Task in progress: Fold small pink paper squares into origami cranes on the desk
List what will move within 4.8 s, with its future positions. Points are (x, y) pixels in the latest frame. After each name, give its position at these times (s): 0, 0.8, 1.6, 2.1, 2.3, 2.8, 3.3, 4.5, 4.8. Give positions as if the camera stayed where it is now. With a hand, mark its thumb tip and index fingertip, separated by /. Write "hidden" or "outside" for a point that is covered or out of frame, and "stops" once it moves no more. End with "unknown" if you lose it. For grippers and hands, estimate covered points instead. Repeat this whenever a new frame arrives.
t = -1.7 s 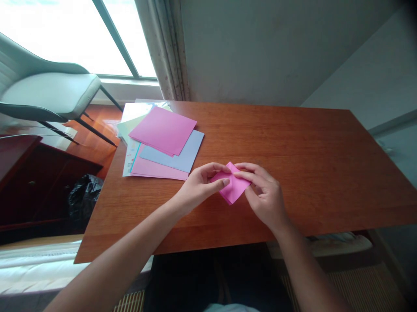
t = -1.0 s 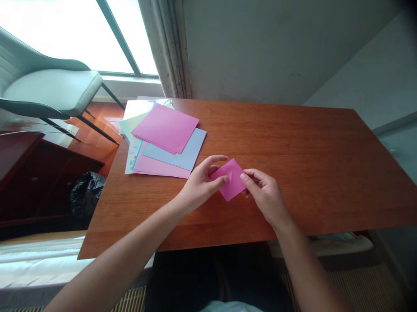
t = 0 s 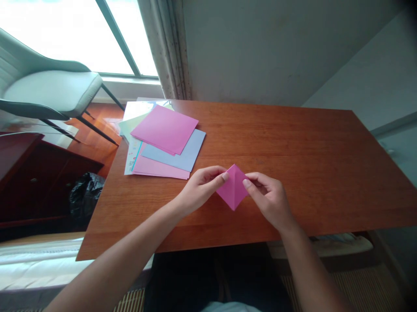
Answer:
folded pink origami paper: (233, 187) (232, 191) (230, 198) (227, 200) (226, 201) (223, 204) (224, 205) (223, 206) (224, 195)
left hand: (232, 176)/(235, 182) (234, 179)/(233, 182) (236, 180)/(236, 184) (238, 182)/(236, 188) (238, 182)/(235, 189) (238, 183)/(230, 193) (240, 183)/(230, 194) (239, 182)/(231, 193) (235, 177)/(230, 185)
right hand: (244, 182)/(238, 184) (240, 187)/(238, 190) (244, 180)/(239, 181) (240, 180)/(236, 181) (239, 181)/(236, 182) (239, 184)/(236, 188) (238, 185)/(238, 188) (241, 179)/(239, 184) (234, 182)/(234, 184)

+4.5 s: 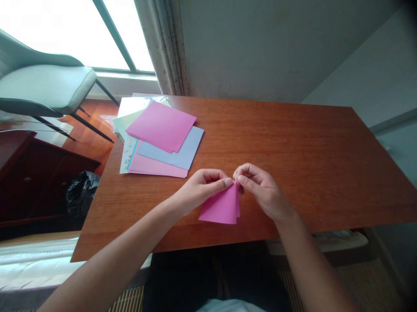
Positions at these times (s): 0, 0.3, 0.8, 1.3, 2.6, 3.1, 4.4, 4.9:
folded pink origami paper: (222, 205) (222, 193) (223, 188) (227, 186) (234, 177) (237, 193) (238, 185) (234, 182)
left hand: (238, 181)/(229, 192) (234, 175)/(228, 184) (232, 176)/(228, 179) (234, 183)/(227, 185) (230, 175)/(226, 182) (235, 186)/(227, 196) (230, 178)/(228, 186) (224, 177)/(227, 177)
right hand: (240, 177)/(238, 183) (232, 180)/(233, 182) (235, 178)/(232, 179) (239, 176)/(237, 173) (235, 184)/(233, 177) (241, 175)/(238, 184) (245, 175)/(242, 182) (248, 175)/(245, 170)

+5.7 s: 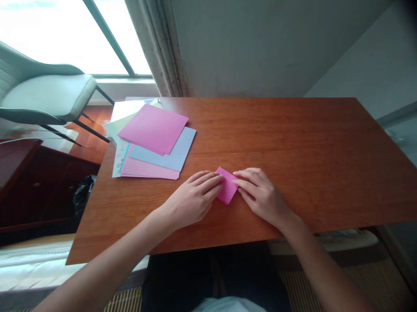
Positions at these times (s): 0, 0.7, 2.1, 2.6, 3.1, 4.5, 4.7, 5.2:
folded pink origami paper: (226, 185) (223, 187) (221, 193) (222, 192) (222, 187) (226, 186) stops
left hand: (213, 196)/(224, 186) (214, 193)/(224, 189) (222, 191)/(222, 189) (221, 192)/(222, 190) (218, 221)/(226, 209) (219, 199)/(226, 181) stops
right hand: (242, 188)/(231, 182) (236, 194)/(230, 192) (231, 190)/(227, 194) (230, 191)/(227, 193) (233, 185)/(230, 189) (229, 175)/(235, 185) stops

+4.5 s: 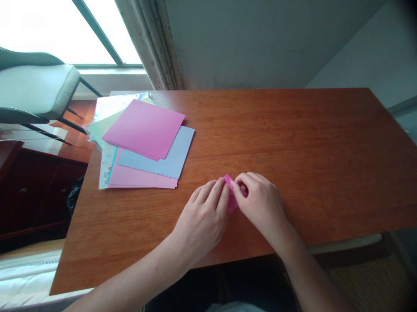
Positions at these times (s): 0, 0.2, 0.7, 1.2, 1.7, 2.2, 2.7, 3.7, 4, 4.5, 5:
left hand: (223, 209)/(230, 188) (223, 209)/(231, 189) (225, 208)/(232, 190) (226, 210)/(235, 191) (239, 220)/(236, 189) (238, 217)/(237, 189) stops
right hand: (233, 181)/(240, 192) (235, 182)/(240, 191) (236, 181)/(240, 189) (236, 181)/(239, 189) (237, 181)/(239, 189) (237, 181)/(239, 189) (237, 180)/(232, 180) stops

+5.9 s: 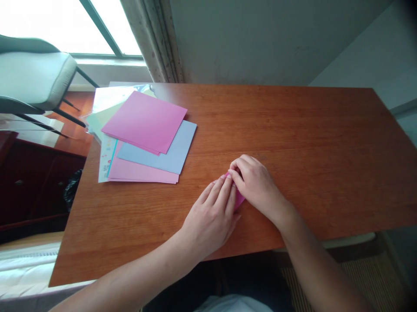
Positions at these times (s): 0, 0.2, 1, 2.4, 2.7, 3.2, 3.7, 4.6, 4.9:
folded pink origami paper: (238, 195) (239, 190) (237, 191) (234, 191) (234, 190) (236, 188) (232, 182) (234, 184) (236, 186)
left hand: (238, 212)/(236, 184) (238, 212)/(236, 184) (237, 212)/(237, 184) (226, 195)/(231, 176) (228, 195)/(233, 178) (230, 208)/(239, 186) (244, 218)/(240, 187) (248, 222)/(240, 188) (246, 221)/(239, 189)
right hand: (232, 169)/(231, 175) (243, 167)/(239, 173) (239, 177)/(246, 186) (239, 177)/(244, 186) (239, 176)/(244, 185) (239, 176)/(243, 185) (239, 177)/(244, 186) (245, 184)/(243, 184) (253, 186)/(245, 181)

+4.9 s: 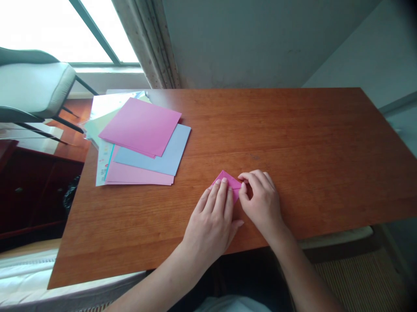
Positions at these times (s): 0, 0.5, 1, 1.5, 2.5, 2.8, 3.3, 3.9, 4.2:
folded pink origami paper: (230, 186) (230, 186) (226, 190) (225, 190) (227, 186) (225, 187) (224, 186) (231, 189) (229, 202)
left hand: (240, 220)/(233, 189) (242, 220)/(233, 189) (228, 223)/(218, 190) (211, 221)/(208, 193) (221, 205)/(229, 195) (219, 204)/(227, 193) (221, 203)/(228, 193) (230, 194)/(230, 187) (223, 198)/(225, 198)
right hand: (246, 185)/(239, 181) (242, 183)/(240, 183) (237, 184)/(238, 184) (237, 184)/(239, 184) (238, 188)/(241, 191) (240, 189)/(240, 191) (239, 190)/(236, 191) (228, 220)/(232, 193) (245, 204)/(238, 187)

